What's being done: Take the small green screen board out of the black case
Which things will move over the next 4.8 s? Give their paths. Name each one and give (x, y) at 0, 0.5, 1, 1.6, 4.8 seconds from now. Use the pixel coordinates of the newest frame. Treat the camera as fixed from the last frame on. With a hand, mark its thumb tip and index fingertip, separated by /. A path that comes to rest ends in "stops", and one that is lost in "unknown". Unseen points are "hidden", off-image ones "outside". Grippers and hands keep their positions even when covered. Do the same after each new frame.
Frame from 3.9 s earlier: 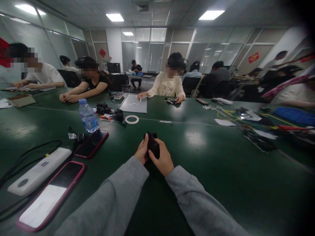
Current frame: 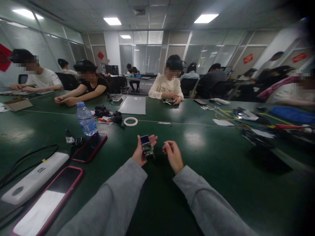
small green circuit board with screen: (147, 147) (145, 145) (150, 140) (153, 142) hidden
left hand: (140, 136)/(154, 136) (138, 133)/(153, 135) (151, 140)/(149, 137) (149, 138)/(154, 137) (144, 136)/(151, 135)
right hand: (168, 144)/(167, 144) (151, 147)/(149, 147) (154, 146)/(156, 143) (150, 147)/(154, 144) unknown

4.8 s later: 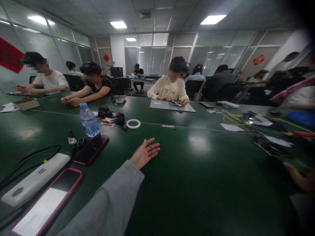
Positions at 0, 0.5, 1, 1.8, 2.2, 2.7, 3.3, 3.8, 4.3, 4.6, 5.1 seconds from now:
small green circuit board with screen: hidden hidden (239, 141) (156, 149) (159, 146) (160, 146) hidden hidden hidden hidden hidden
black case: (278, 170) (252, 152) (239, 142) (156, 151) (160, 151) (162, 147) (160, 147) (161, 149) (159, 147) (158, 148) (152, 149)
left hand: (146, 139)/(153, 139) (146, 139)/(153, 139) (148, 140)/(153, 139) (153, 144)/(153, 138) (151, 142)/(151, 137) (157, 150)/(156, 141) (156, 148)/(153, 140) (158, 150)/(153, 141) (157, 148)/(153, 140) (156, 147)/(152, 140) (142, 137)/(158, 143)

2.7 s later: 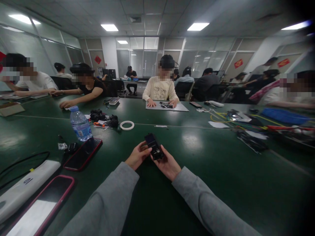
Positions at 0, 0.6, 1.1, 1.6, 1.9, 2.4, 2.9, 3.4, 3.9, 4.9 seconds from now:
small green circuit board with screen: (154, 146) hidden hidden hidden hidden hidden hidden (140, 147) (142, 148) (142, 149)
black case: (154, 147) (152, 147) (153, 149) (151, 147) (150, 148) (145, 150) (143, 149) (146, 146) (150, 145) (209, 144)
left hand: (151, 150)/(149, 142) (150, 149)/(147, 141) (151, 151)/(147, 142) (150, 148)/(146, 141) (150, 148)/(146, 141) (135, 139)/(151, 143) stops
right hand: (161, 147)/(158, 148) (152, 158)/(158, 142) (149, 157)/(157, 142) (156, 150)/(155, 143) (156, 150)/(155, 143) (151, 149)/(149, 145) (143, 155)/(149, 142) (150, 153)/(153, 140) (154, 148)/(155, 138) (207, 146)/(215, 144)

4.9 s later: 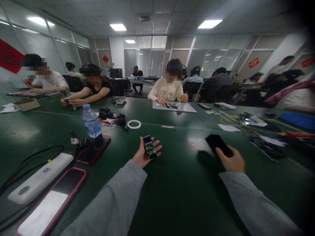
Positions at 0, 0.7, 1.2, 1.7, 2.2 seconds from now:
black case: (219, 146) (246, 156) (288, 170) stops
left hand: (142, 137)/(153, 138) (142, 137)/(154, 138) (145, 137)/(157, 139) (146, 138)/(159, 141) (147, 138)/(161, 141)

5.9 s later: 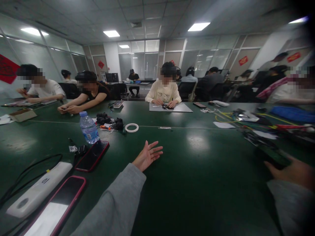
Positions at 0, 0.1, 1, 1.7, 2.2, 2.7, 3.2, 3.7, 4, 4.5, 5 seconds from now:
small green circuit board with screen: hidden (252, 150) (156, 155) (155, 156) (157, 144) hidden hidden hidden hidden hidden hidden
black case: hidden (251, 151) (156, 157) (154, 157) (165, 151) (159, 153) (156, 155) (154, 155) (154, 155) stops
left hand: (147, 141)/(157, 142) (147, 142)/(156, 141) (152, 146)/(152, 140) (154, 148)/(154, 142) (159, 148)/(158, 143) (152, 145)/(161, 145) (144, 143)/(160, 146) (141, 142)/(155, 140) stops

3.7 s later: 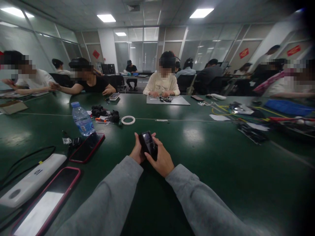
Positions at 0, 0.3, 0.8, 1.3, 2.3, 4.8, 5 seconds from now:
black case: (149, 145) (148, 145) (147, 146) (146, 145) (154, 140) (280, 158) (280, 158)
left hand: (137, 133)/(151, 132) (138, 133)/(152, 132) (138, 133)/(154, 133) (137, 132)/(153, 133) (135, 133)/(152, 135) (136, 134)/(148, 138) (138, 134)/(148, 139)
right hand: (147, 154)/(153, 138) (152, 147)/(155, 139) (152, 147)/(155, 140) (151, 148)/(153, 140) (163, 142)/(158, 134) (198, 141)/(202, 135) (154, 147)/(151, 148)

